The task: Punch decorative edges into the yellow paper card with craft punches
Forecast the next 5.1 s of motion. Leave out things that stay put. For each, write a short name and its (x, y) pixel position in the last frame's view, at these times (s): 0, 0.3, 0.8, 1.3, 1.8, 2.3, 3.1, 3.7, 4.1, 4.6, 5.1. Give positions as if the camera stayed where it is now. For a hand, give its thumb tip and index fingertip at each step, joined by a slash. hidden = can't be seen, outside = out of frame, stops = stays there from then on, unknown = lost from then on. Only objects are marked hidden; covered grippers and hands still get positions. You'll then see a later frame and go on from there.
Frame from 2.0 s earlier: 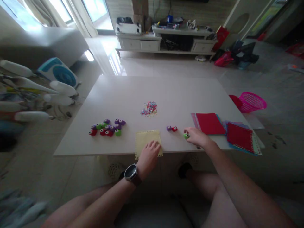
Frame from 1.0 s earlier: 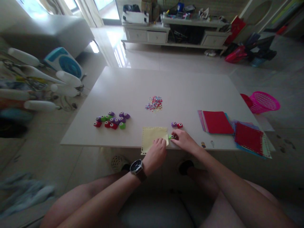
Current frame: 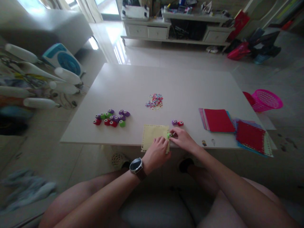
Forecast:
green craft punch: (170, 135) (169, 136) (169, 136) (169, 135) (171, 133) (173, 133) (178, 132) (178, 132) (178, 133) (166, 133) (138, 127)
left hand: (170, 151)/(169, 146) (164, 147)/(167, 143) (165, 149)/(167, 144) (163, 149)/(172, 136) (164, 149)/(172, 135) (163, 149)/(168, 133) (161, 150)/(164, 138) (161, 151)/(164, 138) (162, 151)/(163, 137) (167, 137)/(166, 131) (138, 129)/(141, 125)
right hand: (170, 137)/(170, 135) (170, 135)/(171, 136) (169, 136)/(171, 136) (170, 135)/(170, 134) (171, 136)/(171, 134) (173, 134)/(174, 131) (180, 132)/(174, 131) (176, 131)/(167, 121) (180, 133)/(176, 131) (169, 137)/(164, 132) (166, 139)/(162, 136)

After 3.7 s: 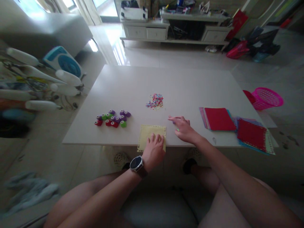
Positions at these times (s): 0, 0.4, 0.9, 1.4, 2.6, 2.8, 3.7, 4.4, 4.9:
green craft punch: (179, 131) (179, 132) (167, 132) (139, 127) (128, 121) stops
red craft punch: (181, 123) (181, 123) (181, 123) (181, 123) (181, 123) (181, 123) (174, 132) (172, 134) (171, 134)
left hand: (163, 150)/(165, 138) (163, 151)/(164, 137) (168, 136)/(167, 131) (139, 129)/(142, 125) (163, 152)/(168, 144) (160, 150)/(167, 144) (164, 144)/(166, 146) (166, 147)/(168, 147) (165, 148)/(168, 143)
right hand: (177, 131)/(168, 120) (181, 132)/(176, 130) (170, 136)/(165, 131) (167, 138)/(164, 136) (183, 126)/(179, 121) (186, 128)/(180, 124) (174, 134)/(174, 133) (173, 136)/(172, 135) (170, 134)/(171, 135)

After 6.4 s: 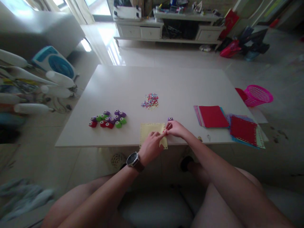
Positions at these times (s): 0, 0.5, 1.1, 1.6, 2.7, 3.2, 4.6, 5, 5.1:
left hand: (161, 145)/(167, 132) (159, 143)/(162, 135) (158, 146)/(163, 136) (157, 145)/(161, 136) (156, 144)/(162, 134) (155, 144)/(161, 134) (157, 145)/(161, 135) (156, 145)/(160, 135) (157, 146)/(159, 137)
right hand: (166, 133)/(166, 130) (165, 134)/(165, 133) (171, 131)/(171, 131) (168, 133)/(165, 133) (167, 136)/(164, 136) (168, 137)/(164, 137) (167, 131)/(167, 133) (168, 130)/(167, 131) (168, 131)/(166, 130)

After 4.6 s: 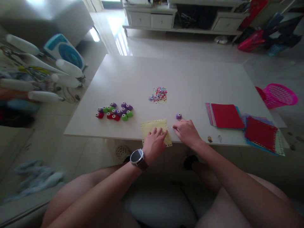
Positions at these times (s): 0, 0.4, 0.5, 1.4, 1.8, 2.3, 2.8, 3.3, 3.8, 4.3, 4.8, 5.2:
purple craft punch: (179, 117) (179, 117) (179, 117) (179, 117) (177, 118) (175, 120) (174, 125) (172, 127) stops
left hand: (163, 141)/(167, 131) (162, 142)/(166, 132) (163, 143)/(166, 133) (163, 144)/(164, 138) (163, 145)/(164, 138) (161, 145)/(165, 131) (159, 140)/(165, 129) stops
right hand: (175, 128)/(174, 130) (176, 127)/(174, 128) (175, 128)/(173, 127) (173, 128)/(169, 123) (176, 124)/(171, 115) (178, 123)/(175, 118) (175, 125)/(173, 126) stops

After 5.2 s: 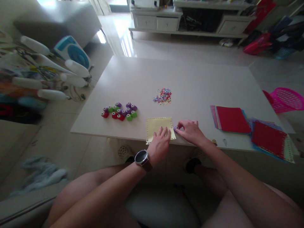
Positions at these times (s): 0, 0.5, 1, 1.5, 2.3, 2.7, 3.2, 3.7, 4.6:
yellow paper card: (160, 129) (160, 130) (160, 130) (161, 130) (161, 130) (159, 130) (159, 130) (156, 134) (156, 135)
purple craft punch: (176, 129) (174, 129) (174, 130) (175, 129) (178, 127) (184, 124) (182, 126) (182, 125) (185, 125)
left hand: (164, 142)/(171, 131) (169, 144)/(172, 133) (168, 144)/(171, 134) (165, 144)/(174, 128) (166, 144)/(170, 129) (166, 143)/(169, 130) (167, 144)/(170, 132) (168, 144)/(167, 139) (169, 147)/(168, 142)
right hand: (176, 128)/(178, 129) (175, 129)/(174, 129) (174, 129)/(174, 130) (174, 129)/(174, 129) (178, 127)/(178, 126) (184, 124)/(183, 123) (183, 129)/(175, 123) (183, 127)/(175, 122) (189, 123)/(185, 117)

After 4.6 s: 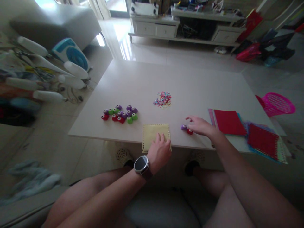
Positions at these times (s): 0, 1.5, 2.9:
yellow paper card: (157, 137) (166, 133) (167, 131)
red craft punch: (190, 132) (170, 126) (142, 128)
purple craft punch: (184, 128) (151, 124) hidden
left hand: (170, 150)/(169, 145) (155, 127)/(154, 121) (141, 129)/(144, 127)
right hand: (188, 126)/(185, 120) (168, 129)/(167, 125) (164, 144)/(161, 143)

